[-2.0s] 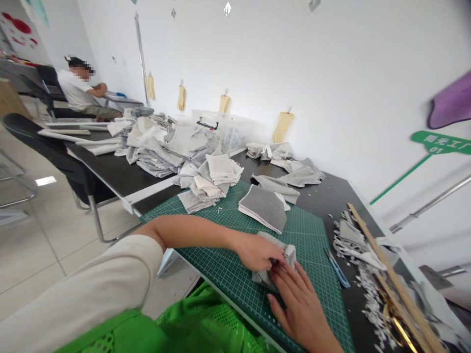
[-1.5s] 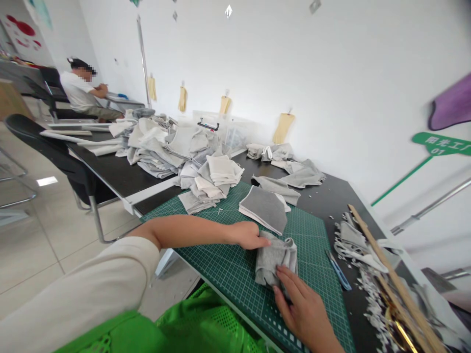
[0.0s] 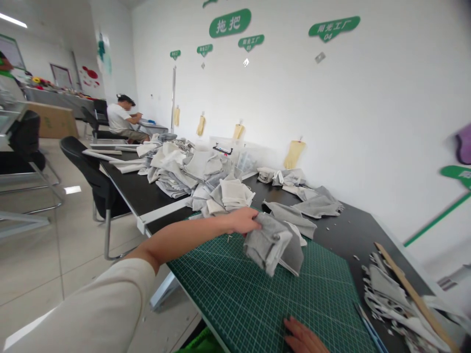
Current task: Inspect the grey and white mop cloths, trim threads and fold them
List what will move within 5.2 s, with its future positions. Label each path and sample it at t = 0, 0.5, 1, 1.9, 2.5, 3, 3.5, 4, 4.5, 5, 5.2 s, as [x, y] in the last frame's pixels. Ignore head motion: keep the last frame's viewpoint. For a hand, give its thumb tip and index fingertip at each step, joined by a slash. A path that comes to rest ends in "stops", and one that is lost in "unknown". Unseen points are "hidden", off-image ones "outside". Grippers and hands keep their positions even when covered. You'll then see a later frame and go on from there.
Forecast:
light grey folded mop cloth: [267, 242] [218, 167] stops
dark grey white-edged mop cloth: [291, 250] [291, 250] [291, 250] [294, 251] [343, 296] [387, 338] hidden hidden hidden hidden hidden
left hand: [260, 228]/[263, 228] [227, 170]/[225, 172] [237, 175]/[223, 166] [275, 232]/[277, 229] [310, 272]/[308, 273] outside/[332, 326] [364, 316]/[364, 278] [364, 272]/[368, 243] [316, 220]/[320, 229] [292, 197]/[298, 198] [293, 201]/[298, 202]

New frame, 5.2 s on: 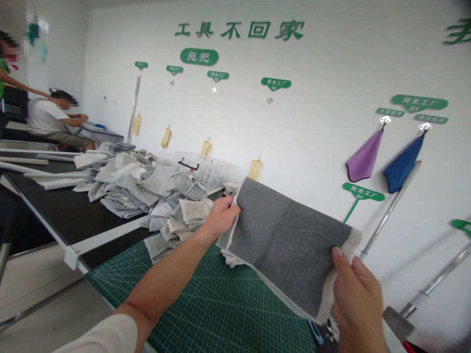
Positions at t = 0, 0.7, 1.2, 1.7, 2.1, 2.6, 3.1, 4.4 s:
dark grey white-edged mop cloth: [286, 247] [283, 268] [252, 283] [256, 288] [253, 291] [283, 279] [277, 288] [286, 278]
left hand: [238, 211]/[242, 212] [249, 215]/[256, 210] [273, 250]/[278, 234] [271, 247]/[272, 243] [268, 241]/[268, 243] outside/[275, 345] [269, 261]/[272, 262] [263, 335]/[284, 311]
right hand: [334, 247]/[332, 238] [299, 242]/[294, 236] [281, 251]/[272, 238] [283, 254]/[276, 238] [282, 253]/[275, 239] [307, 249]/[306, 237] [307, 250]/[305, 238] [309, 250]/[306, 243]

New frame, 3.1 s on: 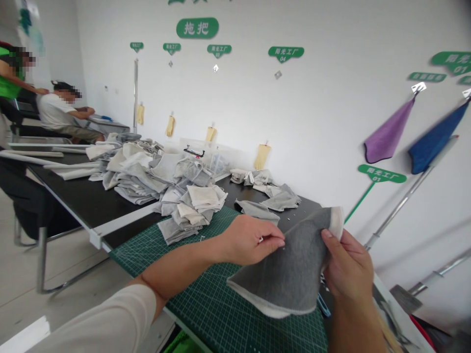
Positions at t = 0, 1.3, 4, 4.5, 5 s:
dark grey white-edged mop cloth: [288, 270] [299, 260] [277, 253] [280, 239] [285, 239]
left hand: [281, 243]/[283, 244] [275, 315]/[297, 293] [268, 326]/[267, 318] [286, 310]/[294, 299] [286, 304]/[295, 291]
right hand: [322, 232]/[320, 220] [324, 233]/[320, 225] [293, 227]/[291, 222] [304, 224]/[304, 223] [315, 226]/[314, 224]

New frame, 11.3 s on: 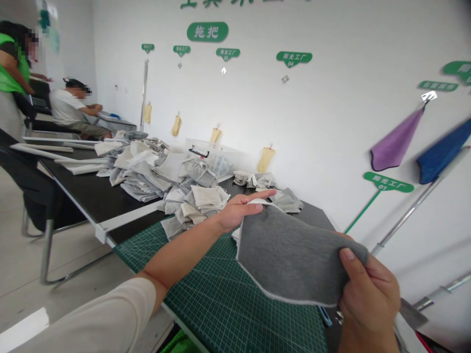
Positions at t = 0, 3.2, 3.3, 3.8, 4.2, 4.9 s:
dark grey white-edged mop cloth: [294, 255] [292, 241] [287, 240] [288, 235] [288, 227] [285, 226]
left hand: [265, 209]/[275, 201] [256, 191]/[255, 193] [255, 188]/[254, 192] [259, 204]/[262, 200] [259, 203]/[263, 198] [256, 193]/[256, 194]

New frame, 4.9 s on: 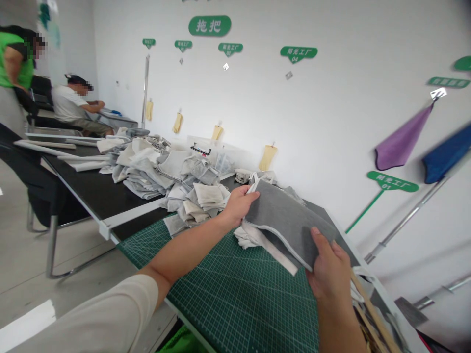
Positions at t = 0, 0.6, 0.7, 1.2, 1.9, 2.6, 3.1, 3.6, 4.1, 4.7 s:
dark grey white-edged mop cloth: [288, 226] [302, 229] [299, 228] [289, 237] [283, 226] [290, 238] [289, 238] [262, 248] [229, 166] [207, 183]
left hand: [260, 192]/[259, 193] [269, 209]/[272, 204] [269, 209]/[270, 205] [266, 221]/[272, 214] [264, 200]/[264, 198] [264, 219]/[268, 217] [263, 220]/[268, 216] [256, 233]/[258, 235] [223, 170]/[220, 172] [239, 186]/[230, 180]
right hand: [309, 229]/[303, 227] [321, 235]/[327, 230] [323, 235]/[329, 230] [318, 234]/[320, 229] [306, 242]/[302, 233] [324, 233]/[327, 228] [323, 233]/[344, 221] [327, 231]/[332, 234] [325, 230]/[327, 233] [322, 229]/[323, 231]

